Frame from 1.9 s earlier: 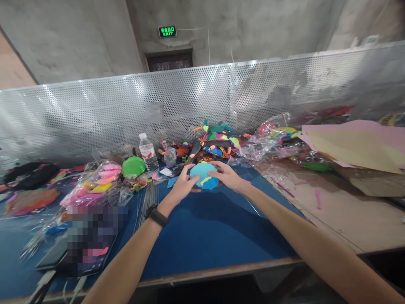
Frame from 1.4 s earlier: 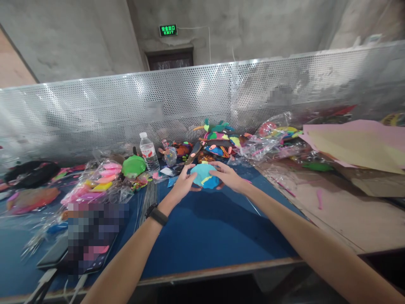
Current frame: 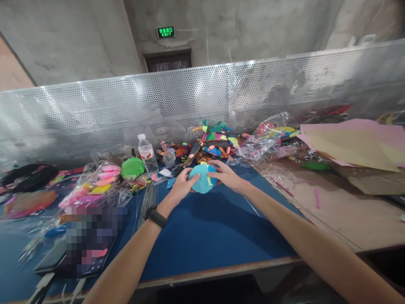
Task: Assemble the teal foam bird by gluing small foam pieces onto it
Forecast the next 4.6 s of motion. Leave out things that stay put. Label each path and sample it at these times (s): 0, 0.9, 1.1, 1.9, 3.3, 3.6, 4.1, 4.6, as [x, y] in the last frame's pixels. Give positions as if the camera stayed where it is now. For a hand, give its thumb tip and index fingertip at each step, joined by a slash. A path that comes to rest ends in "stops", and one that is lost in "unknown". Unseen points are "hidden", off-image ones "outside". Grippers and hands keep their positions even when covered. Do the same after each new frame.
teal foam bird disc with yellow stripe: [202, 178] [202, 177] [203, 177] [202, 179] [200, 180] [200, 181] [202, 179] [207, 186]
left hand: [202, 175]/[198, 172] [204, 176]/[196, 164] [202, 176]/[200, 170] [201, 175]/[195, 163] [199, 177]/[194, 163] [199, 176]/[193, 163] [201, 174]/[200, 174] [202, 175]/[200, 171]
right hand: [207, 174]/[206, 163] [206, 175]/[209, 163] [206, 173]/[208, 162] [206, 171]/[206, 162] [207, 176]/[207, 168] [206, 173]/[207, 168] [204, 174]/[202, 172] [205, 173]/[203, 178]

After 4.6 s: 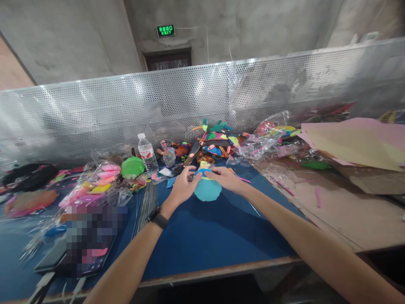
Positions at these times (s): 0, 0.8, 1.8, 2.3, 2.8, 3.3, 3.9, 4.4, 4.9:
teal foam bird disc with yellow stripe: [207, 186] hidden [205, 178] [209, 182] [208, 184] [209, 184] [206, 169] [203, 167] [203, 166]
left hand: [202, 175]/[200, 171] [207, 182]/[216, 178] [196, 167]/[196, 168] [201, 172]/[203, 173] [200, 172]/[201, 175] [204, 175]/[205, 181] [204, 178]/[202, 178] [203, 176]/[203, 178] [206, 182]/[205, 182]
right hand: [205, 172]/[203, 178] [207, 180]/[202, 176] [207, 171]/[205, 175] [206, 172]/[205, 176] [208, 166]/[206, 176] [210, 164]/[207, 170] [212, 163]/[210, 167] [207, 168]/[207, 172] [206, 174]/[207, 174]

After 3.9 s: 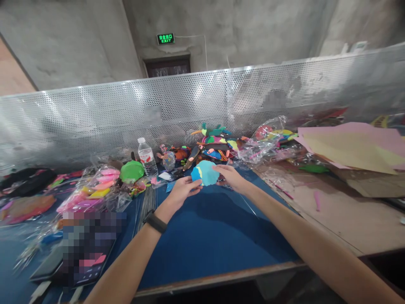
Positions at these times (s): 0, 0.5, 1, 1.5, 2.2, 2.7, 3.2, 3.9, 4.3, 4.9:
left hand: [203, 181]/[202, 181] [202, 179]/[203, 182] [206, 186]/[205, 186] [207, 184]/[206, 182] [210, 187]/[197, 174] [205, 185]/[208, 168] [206, 184]/[212, 177] [202, 178]/[189, 163] [197, 174]/[195, 173] [200, 177]/[196, 171]
right hand: [211, 167]/[209, 171] [207, 172]/[207, 176] [206, 178]/[206, 177] [207, 177]/[208, 178] [207, 178]/[208, 178] [207, 182]/[208, 179] [209, 181]/[208, 181] [207, 178]/[206, 175] [208, 171]/[207, 172] [206, 175]/[205, 175]

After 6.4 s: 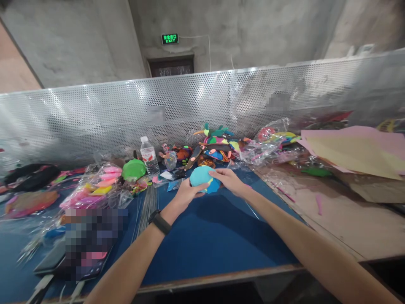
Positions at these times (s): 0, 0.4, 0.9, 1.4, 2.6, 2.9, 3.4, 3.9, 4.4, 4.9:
teal foam bird disc with yellow stripe: [204, 179] [207, 177] [207, 177] [206, 179] [205, 181] [206, 178] [205, 178] [206, 185] [206, 193] [206, 199]
left hand: [210, 184]/[206, 177] [209, 184]/[207, 185] [205, 180]/[205, 182] [206, 181]/[206, 181] [209, 186]/[208, 183] [209, 186]/[206, 182] [206, 182]/[203, 178] [206, 182]/[205, 178] [203, 180]/[205, 186] [196, 177]/[196, 176]
right hand: [209, 172]/[208, 179] [213, 167]/[210, 174] [212, 168]/[210, 174] [211, 169]/[209, 175] [210, 171]/[207, 175] [211, 170]/[209, 173] [211, 172]/[209, 174] [208, 177]/[205, 178] [206, 182]/[207, 188] [213, 175]/[216, 185]

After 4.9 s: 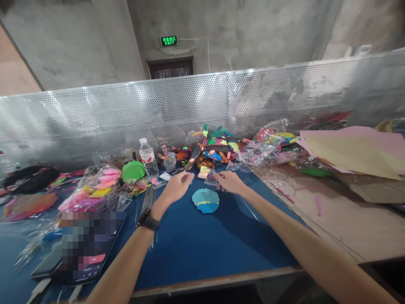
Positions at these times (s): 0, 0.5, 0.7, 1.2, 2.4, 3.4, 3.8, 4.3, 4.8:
teal foam bird disc with yellow stripe: [206, 200] [208, 199] [210, 195] [198, 190] [203, 209] [203, 208] [203, 208] [205, 211] [210, 197]
small clear plastic bag: hidden hidden hidden hidden [183, 181] [186, 179] [190, 186] [190, 186] [183, 208]
left hand: [195, 178]/[195, 178] [210, 213]/[211, 192] [212, 203]/[214, 197] [190, 172]/[194, 178] [201, 193]/[203, 195] [182, 178]/[185, 176] [186, 200]/[196, 194] [201, 201]/[197, 201] [200, 186]/[201, 187]
right hand: [212, 176]/[216, 186] [212, 183]/[219, 192] [211, 183]/[220, 193] [204, 183]/[207, 204] [202, 186]/[211, 203] [225, 179]/[216, 182] [223, 183]/[219, 188] [205, 197]/[207, 200] [208, 183]/[208, 182]

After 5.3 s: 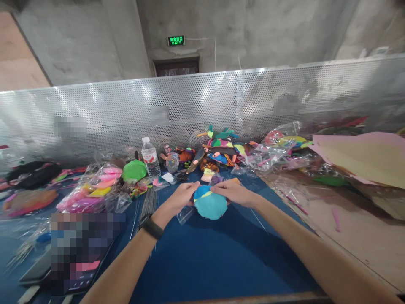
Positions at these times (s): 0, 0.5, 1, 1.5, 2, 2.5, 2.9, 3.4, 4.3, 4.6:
teal foam bird disc with yellow stripe: [211, 202] [210, 184] [210, 182] [212, 176] [210, 177] [212, 175] [211, 176] [209, 180] [208, 188] [208, 191]
left hand: [203, 183]/[205, 191] [207, 187]/[209, 189] [201, 179]/[204, 180] [203, 182]/[202, 181] [201, 179]/[203, 183] [197, 175]/[202, 179] [197, 175]/[199, 178] [197, 175]/[199, 176] [197, 176]/[201, 180] [200, 178]/[202, 181]
right hand: [210, 189]/[214, 199] [215, 175]/[212, 184] [211, 186]/[211, 191] [210, 183]/[210, 186] [208, 185]/[209, 188] [210, 184]/[211, 187] [209, 185]/[210, 187] [207, 190]/[208, 192] stops

